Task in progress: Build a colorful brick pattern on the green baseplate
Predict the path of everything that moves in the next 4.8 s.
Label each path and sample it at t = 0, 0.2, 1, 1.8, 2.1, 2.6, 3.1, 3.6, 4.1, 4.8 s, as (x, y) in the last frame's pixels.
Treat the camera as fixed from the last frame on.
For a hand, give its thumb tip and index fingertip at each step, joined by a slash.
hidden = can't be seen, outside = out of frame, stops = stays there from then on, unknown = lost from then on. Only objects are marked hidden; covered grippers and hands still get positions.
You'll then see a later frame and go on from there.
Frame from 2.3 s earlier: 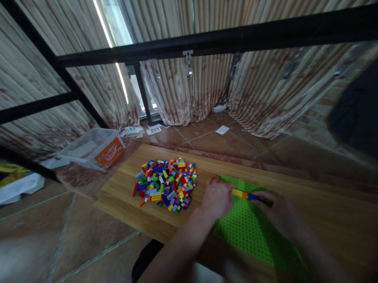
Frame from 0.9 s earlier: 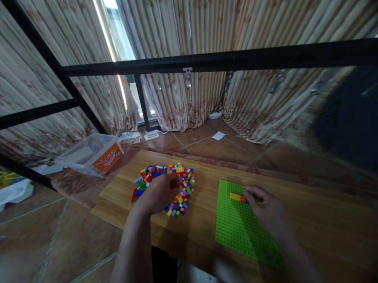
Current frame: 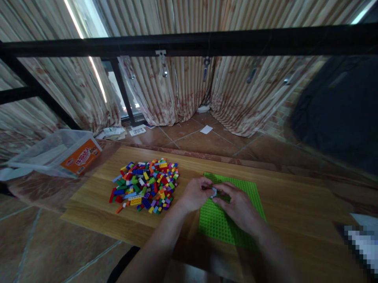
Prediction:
left hand: (213, 193)/(216, 188) (211, 193)/(214, 188) (210, 193)/(215, 189) (212, 194)/(215, 190) (212, 193)/(216, 194) (211, 191)/(214, 195) (212, 191)/(215, 194) (211, 192)/(215, 193) (211, 192)/(214, 191) (211, 195)/(215, 200)
right hand: (215, 197)/(209, 189) (215, 198)/(210, 191) (220, 197)/(217, 196) (222, 194)/(218, 201) (221, 194)/(217, 200) (220, 194)/(217, 201) (222, 192)/(217, 198) (222, 192)/(217, 197) (222, 193)/(217, 197) (223, 196)/(218, 200)

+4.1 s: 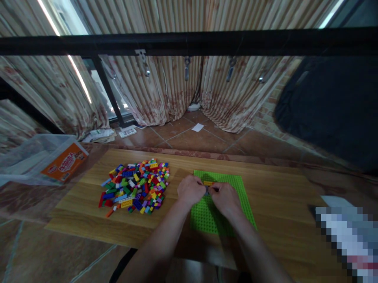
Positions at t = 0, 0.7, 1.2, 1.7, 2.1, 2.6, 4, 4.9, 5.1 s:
left hand: (201, 188)/(204, 187) (201, 191)/(205, 195) (202, 192)/(205, 195) (201, 193)/(204, 194) (200, 191)/(205, 195) (193, 179)/(199, 183) (167, 166)/(171, 165) (154, 174)/(157, 170) (155, 169)/(158, 167)
right hand: (211, 188)/(207, 192) (212, 191)/(208, 195) (211, 192)/(207, 197) (211, 193)/(207, 197) (211, 192)/(208, 196) (211, 185)/(212, 178) (204, 194)/(200, 187) (203, 192)/(200, 188) (205, 189)/(202, 185)

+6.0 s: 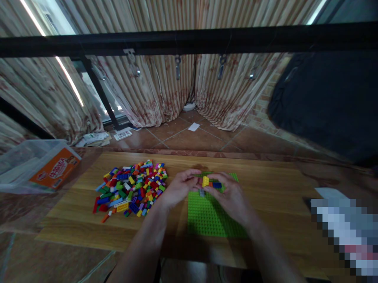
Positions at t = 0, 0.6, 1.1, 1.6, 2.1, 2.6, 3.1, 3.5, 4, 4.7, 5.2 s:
yellow brick: (206, 182) (202, 201) stops
left hand: (202, 180)/(201, 175) (198, 198)/(198, 198) (198, 199)/(201, 196) (198, 199)/(202, 196) (196, 201)/(200, 197) (197, 200)/(201, 196) (197, 203)/(201, 200) (198, 203)/(201, 200) (195, 202)/(201, 201) (192, 187)/(197, 190) (155, 171)/(160, 169)
right hand: (206, 187)/(205, 181) (204, 207)/(201, 198) (208, 199)/(203, 198) (208, 199)/(205, 196) (209, 200)/(206, 194) (208, 200)/(206, 194) (209, 203)/(205, 198) (208, 203)/(205, 198) (208, 203)/(205, 196) (209, 187)/(207, 183) (202, 198)/(202, 185)

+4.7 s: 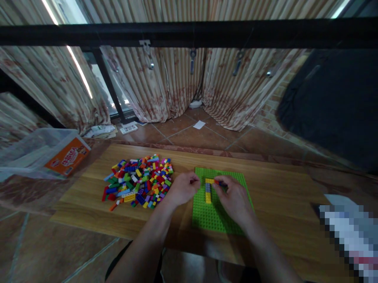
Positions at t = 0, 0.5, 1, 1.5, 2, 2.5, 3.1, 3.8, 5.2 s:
blue brick: (130, 168) (130, 168) (149, 165) (170, 162) (214, 182) (220, 187) (216, 186) stops
left hand: (199, 184)/(203, 187) (163, 166)/(167, 164) (130, 174)/(132, 168) (168, 168)/(172, 162) (214, 187)/(217, 178) (202, 179)/(206, 174) (208, 181)/(210, 176) (210, 182)/(211, 179) (207, 182)/(209, 178)
right hand: (216, 184)/(214, 181) (208, 195)/(208, 183) (208, 195)/(207, 183) (225, 174)/(221, 172) (217, 186)/(211, 181) (223, 189)/(218, 186) (222, 185)/(220, 180) (218, 184)/(218, 180) (222, 183)/(219, 179)

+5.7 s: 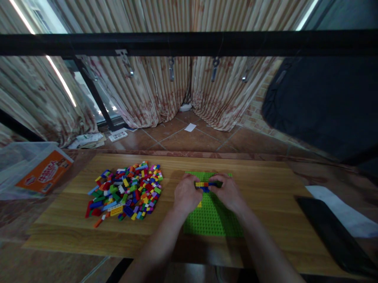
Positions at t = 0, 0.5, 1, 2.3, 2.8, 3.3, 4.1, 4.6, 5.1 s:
small red brick: hidden hidden hidden hidden (192, 191) (194, 195) (215, 182) (218, 187) (219, 186)
left hand: (198, 189)/(200, 184) (199, 191)/(201, 184) (195, 187)/(198, 182) (148, 176)/(151, 180) (192, 181)/(192, 184) (198, 191)/(197, 192) (174, 180)/(179, 180) (163, 181)/(169, 180) (165, 176)/(170, 177)
right hand: (210, 186)/(208, 182) (211, 186)/(208, 183) (207, 191)/(205, 184) (199, 187)/(201, 179) (192, 194)/(190, 185) (194, 197)/(189, 193) (214, 185)/(211, 179) (216, 190)/(214, 187) (220, 188)/(219, 186)

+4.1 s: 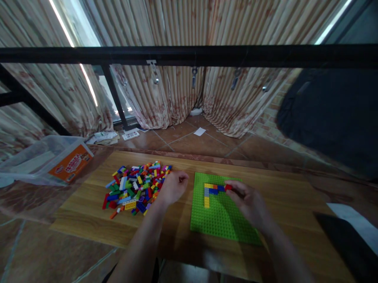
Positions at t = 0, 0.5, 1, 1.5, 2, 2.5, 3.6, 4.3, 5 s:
small red brick: (228, 187) (230, 193) (231, 192) (214, 202) (213, 206) stops
left hand: (186, 181)/(191, 182) (175, 181)/(180, 181) (177, 177)/(181, 178) (193, 188)/(197, 190) (203, 200)/(204, 201) (210, 202)/(204, 199) (210, 203)/(205, 198) (218, 206)/(206, 195) (183, 200)/(184, 197)
right hand: (227, 190)/(223, 184) (228, 196)/(226, 192) (232, 194)/(231, 192) (217, 204)/(215, 204) (215, 208)/(214, 209) (215, 208)/(213, 209) (214, 208)/(213, 210) (217, 211)/(215, 211) (216, 212)/(214, 207)

